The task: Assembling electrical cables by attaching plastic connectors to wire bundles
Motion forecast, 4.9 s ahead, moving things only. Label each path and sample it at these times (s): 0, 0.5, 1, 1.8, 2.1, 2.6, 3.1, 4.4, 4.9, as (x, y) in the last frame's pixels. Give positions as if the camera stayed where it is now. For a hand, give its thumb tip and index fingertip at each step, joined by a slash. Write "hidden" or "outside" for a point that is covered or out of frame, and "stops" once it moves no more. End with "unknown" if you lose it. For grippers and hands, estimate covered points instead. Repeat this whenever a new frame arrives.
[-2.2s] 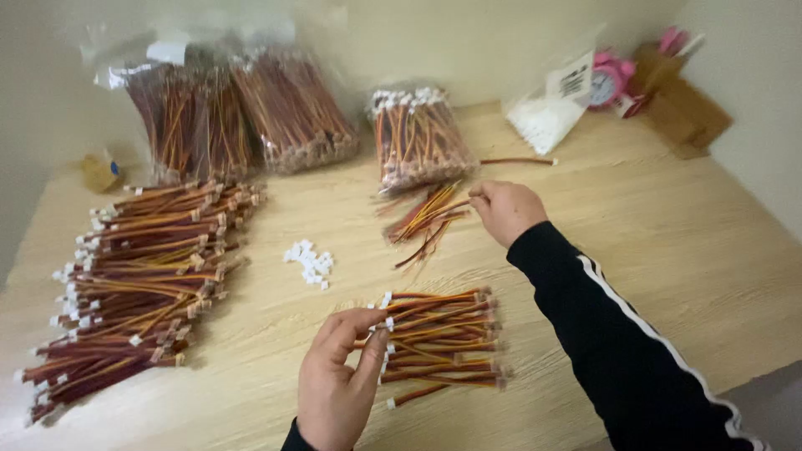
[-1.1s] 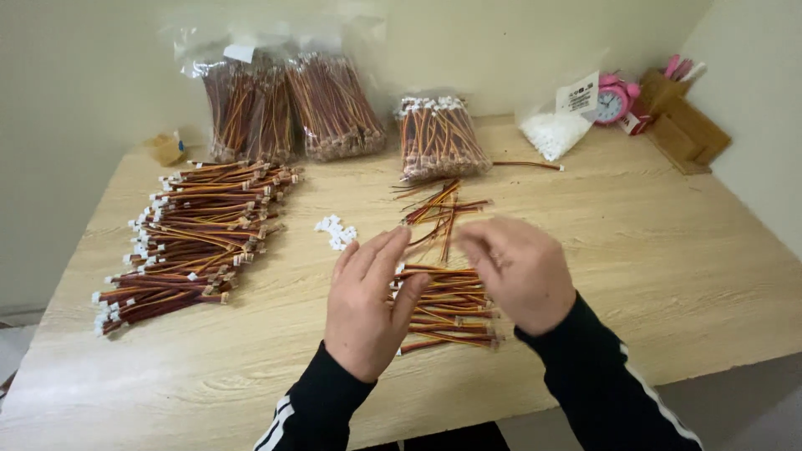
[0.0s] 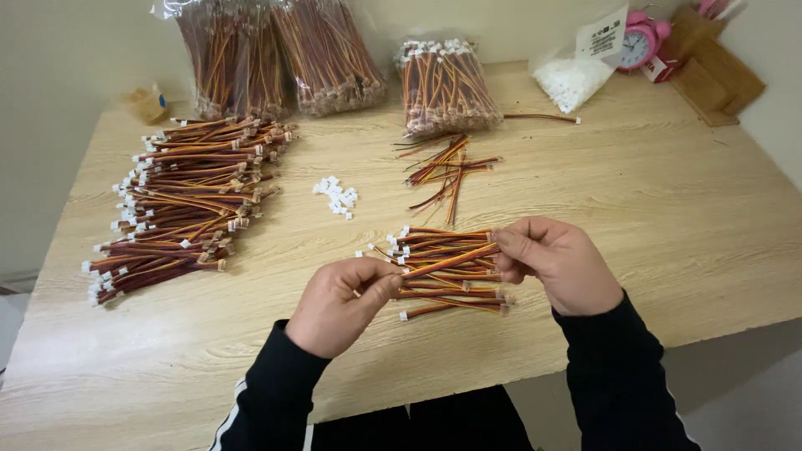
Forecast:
red, yellow and black wire bundle: (449, 261) (427, 260) (426, 276) (425, 271) (424, 269) (433, 253) (437, 245) (426, 278) (425, 277)
left hand: (396, 277)/(405, 277) (411, 267)/(416, 265) (403, 281)/(407, 281) (411, 273)/(414, 268) (410, 268)/(413, 266) (361, 225)/(354, 215) (347, 217)/(353, 213) (399, 273)/(404, 260) (400, 273)/(404, 262)
right hand: (497, 232)/(498, 246) (438, 251)/(435, 224) (440, 266)/(449, 272) (430, 264)/(435, 274) (430, 263)/(434, 275) (439, 254)/(441, 263) (439, 242)/(439, 251) (430, 281)/(435, 291) (433, 278)/(438, 287)

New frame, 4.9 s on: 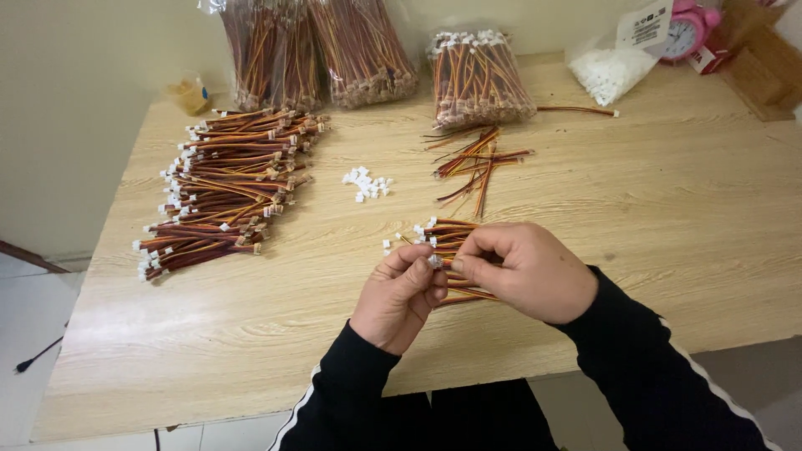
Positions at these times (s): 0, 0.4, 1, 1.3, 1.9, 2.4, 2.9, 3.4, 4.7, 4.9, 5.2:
red, yellow and black wire bundle: (452, 264) (453, 261) (453, 260) (453, 261) (451, 260) (450, 258) (451, 254) (455, 241) hidden hidden hidden
red, yellow and black wire bundle: hidden hidden hidden hidden hidden hidden hidden hidden (483, 177) (500, 213) (489, 229)
left hand: (427, 261)/(432, 251) (423, 261)/(431, 249) (429, 265)/(432, 250) (429, 264)/(432, 251) (430, 265)/(435, 252) (433, 265)/(436, 252) (436, 257)/(442, 246) (443, 245)/(447, 238) (482, 191)/(479, 143) (489, 227)/(492, 216) (476, 239)/(485, 238)
right hand: (461, 265)/(465, 274) (460, 261)/(462, 270) (459, 259)/(468, 266) (459, 259)/(467, 268) (457, 261)/(468, 269) (456, 256)/(462, 266) (459, 251)/(465, 263) (459, 240)/(463, 248) (507, 176)/(498, 156) (503, 218)/(493, 199) (492, 232)/(494, 240)

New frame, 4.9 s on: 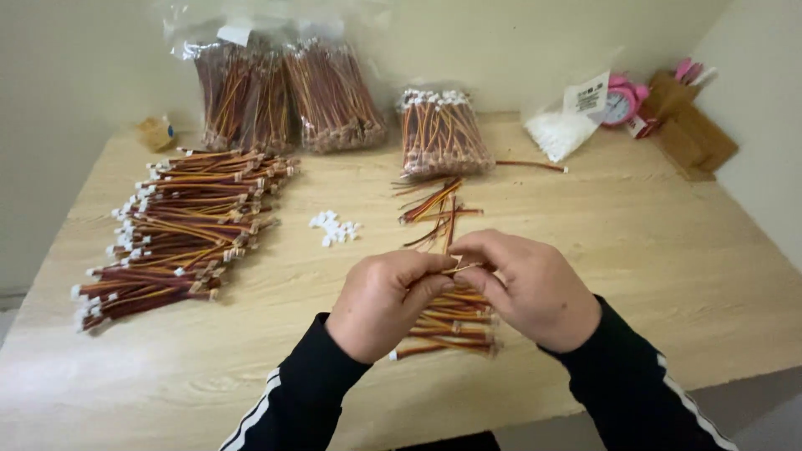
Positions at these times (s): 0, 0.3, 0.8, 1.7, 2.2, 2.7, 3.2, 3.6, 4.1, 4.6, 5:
red, yellow and black wire bundle: (461, 267) (450, 282) (451, 269) (417, 281) (421, 287) (417, 285) (420, 268) (424, 270) (425, 276) (428, 303) (427, 305)
left hand: (450, 280)/(453, 269) (438, 291)/(447, 290) (389, 290)/(394, 291) (390, 283)/(404, 278) (413, 286)/(415, 283) (406, 284)/(412, 286) (356, 239)/(352, 222) (356, 239)/(352, 237) (387, 255)/(390, 255) (395, 300)/(400, 282) (398, 308)/(407, 287)
right hand: (464, 271)/(454, 252) (453, 285)/(456, 292) (514, 250)/(515, 263) (429, 282)/(430, 290) (425, 292)/(421, 296) (424, 290)/(420, 292) (421, 271)/(419, 273) (427, 271)/(425, 274) (429, 279)/(428, 286) (435, 305)/(436, 314) (436, 308)/(436, 316)

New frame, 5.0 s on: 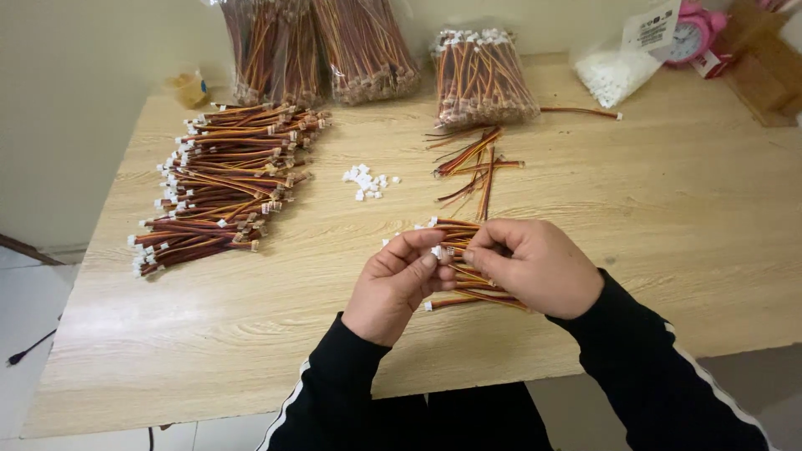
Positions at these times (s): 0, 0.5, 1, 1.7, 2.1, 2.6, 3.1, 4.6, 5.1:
left hand: (433, 257)/(442, 236) (432, 260)/(440, 244) (435, 259)/(442, 240) (433, 254)/(442, 239) (434, 254)/(441, 239) (436, 259)/(443, 244) (435, 249)/(442, 233) (444, 231)/(451, 225) (426, 229)/(426, 217)
right hand: (472, 257)/(473, 264) (466, 262)/(468, 268) (469, 255)/(473, 264) (467, 253)/(473, 263) (469, 255)/(473, 261) (471, 257)/(473, 261) (464, 244)/(466, 250) (458, 227)/(464, 236) (476, 147)/(499, 153)

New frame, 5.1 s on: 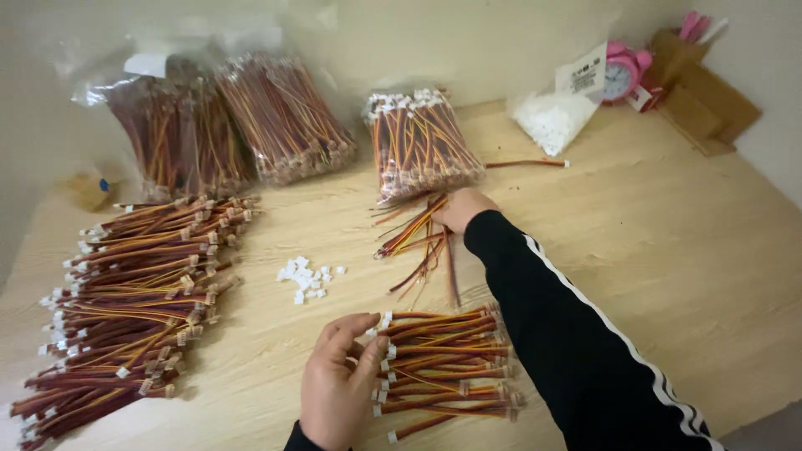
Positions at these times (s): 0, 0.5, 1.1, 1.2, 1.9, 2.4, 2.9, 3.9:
red, yellow and black wire bundle: (450, 261) (452, 264) (436, 334) (433, 336) (442, 336) (446, 363) (440, 357) (430, 372)
left hand: (382, 342)/(381, 325) (430, 336)/(394, 290) (427, 351)/(436, 338) (433, 357)/(442, 343) (448, 351)/(455, 343) (424, 375)/(433, 391) (384, 380)/(392, 385) (395, 388)/(401, 392)
right hand: (430, 216)/(455, 216) (501, 233)/(495, 238) (452, 332)/(450, 330) (438, 342)/(442, 342) (449, 343)/(454, 351) (468, 352)/(470, 369) (498, 345)/(491, 360) (455, 367)/(462, 374)

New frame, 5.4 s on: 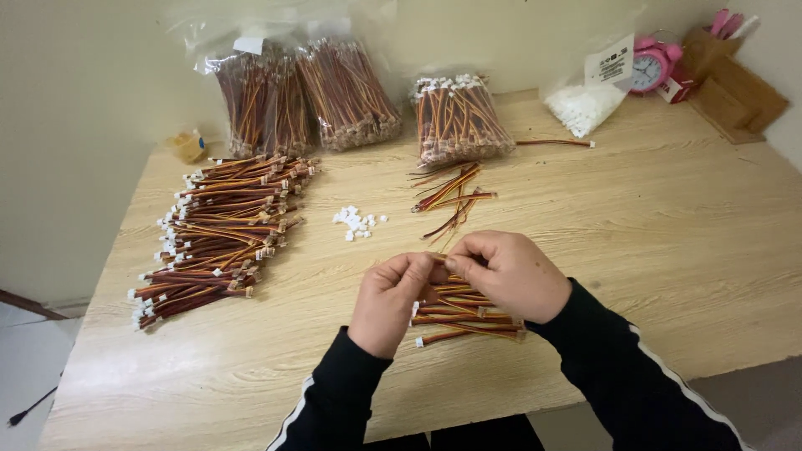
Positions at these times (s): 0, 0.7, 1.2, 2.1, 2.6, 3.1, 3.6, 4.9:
red, yellow and black wire bundle: (442, 258) (442, 270) (443, 255) (457, 241) (447, 258) (447, 271) (437, 284) (440, 281)
left hand: (430, 255)/(445, 261) (435, 270)/(440, 274) (432, 258)/(432, 249) (400, 217)/(400, 210) (425, 270)/(430, 247) (412, 287)/(409, 273) (413, 284)/(418, 266) (414, 281)/(417, 265)
right hand: (451, 258)/(454, 271) (450, 273)/(450, 280) (452, 259)/(453, 271) (461, 238)/(460, 248) (449, 258)/(459, 269) (447, 273)/(462, 284) (443, 282)/(444, 289) (442, 276)/(453, 286)

